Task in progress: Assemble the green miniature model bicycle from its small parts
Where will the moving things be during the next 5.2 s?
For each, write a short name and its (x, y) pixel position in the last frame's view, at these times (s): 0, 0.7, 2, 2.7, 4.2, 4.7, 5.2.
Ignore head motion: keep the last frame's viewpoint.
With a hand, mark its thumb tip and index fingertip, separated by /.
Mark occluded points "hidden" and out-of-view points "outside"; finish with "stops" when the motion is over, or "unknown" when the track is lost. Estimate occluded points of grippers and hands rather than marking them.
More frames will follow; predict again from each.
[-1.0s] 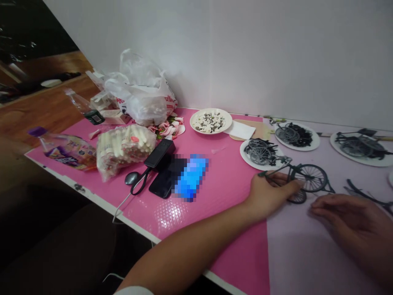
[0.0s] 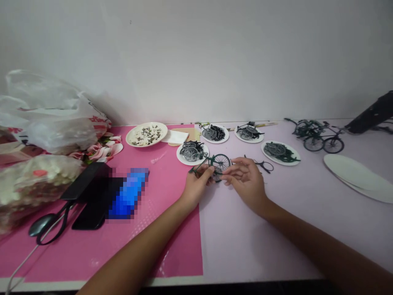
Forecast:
left hand: (216, 166)/(212, 175) (217, 168)/(214, 176) (219, 169)/(218, 177) (218, 170)/(216, 177) (219, 171)/(217, 178) (222, 174)/(219, 177) (217, 172)/(216, 178)
right hand: (222, 177)/(233, 164) (223, 175)/(224, 162) (222, 176)/(220, 168) (221, 176)/(222, 168) stops

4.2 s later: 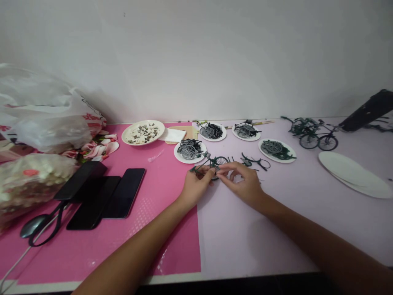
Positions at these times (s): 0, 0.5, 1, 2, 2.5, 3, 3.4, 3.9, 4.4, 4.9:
left hand: (216, 169)/(215, 176) (219, 171)/(217, 175) (215, 170)/(213, 176) (216, 170)/(214, 177) (222, 173)/(216, 178) stops
right hand: (219, 174)/(219, 169) (219, 175)/(219, 168) (219, 175)/(220, 168) (218, 176)/(220, 169) (220, 176)/(222, 164) (225, 167)/(230, 155) (223, 168)/(223, 159) (225, 165)/(223, 159) (227, 163)/(226, 160) (243, 150)/(239, 148)

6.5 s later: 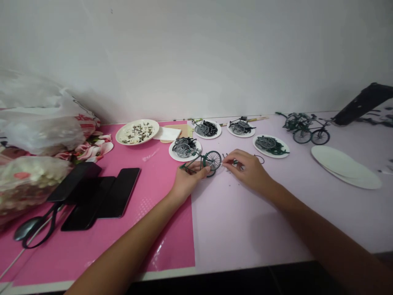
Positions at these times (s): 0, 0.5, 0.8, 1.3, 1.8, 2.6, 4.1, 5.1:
thin metal axle pin: (222, 163) (218, 165) (219, 166) (220, 174) stops
left hand: (215, 168)/(209, 166) (216, 170)/(212, 170) (215, 170)/(212, 170) (212, 167)/(208, 165) (213, 168)/(208, 166) (214, 168)/(209, 166) (218, 172)/(210, 177) (217, 172)/(210, 177)
right hand: (224, 164)/(224, 166) (222, 165)/(222, 165) (221, 166)/(222, 166) (225, 169)/(223, 173) (230, 168)/(230, 172) (233, 165)/(228, 171) (221, 170)/(222, 159) (217, 169)/(217, 169)

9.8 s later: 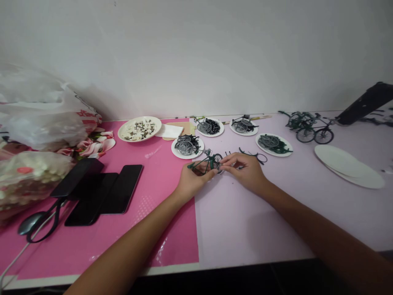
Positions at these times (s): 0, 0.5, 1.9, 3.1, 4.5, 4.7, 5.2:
left hand: (220, 170)/(215, 173) (221, 171)/(213, 174) (219, 170)/(209, 178) (218, 169)/(209, 178) (217, 169)/(213, 173) stops

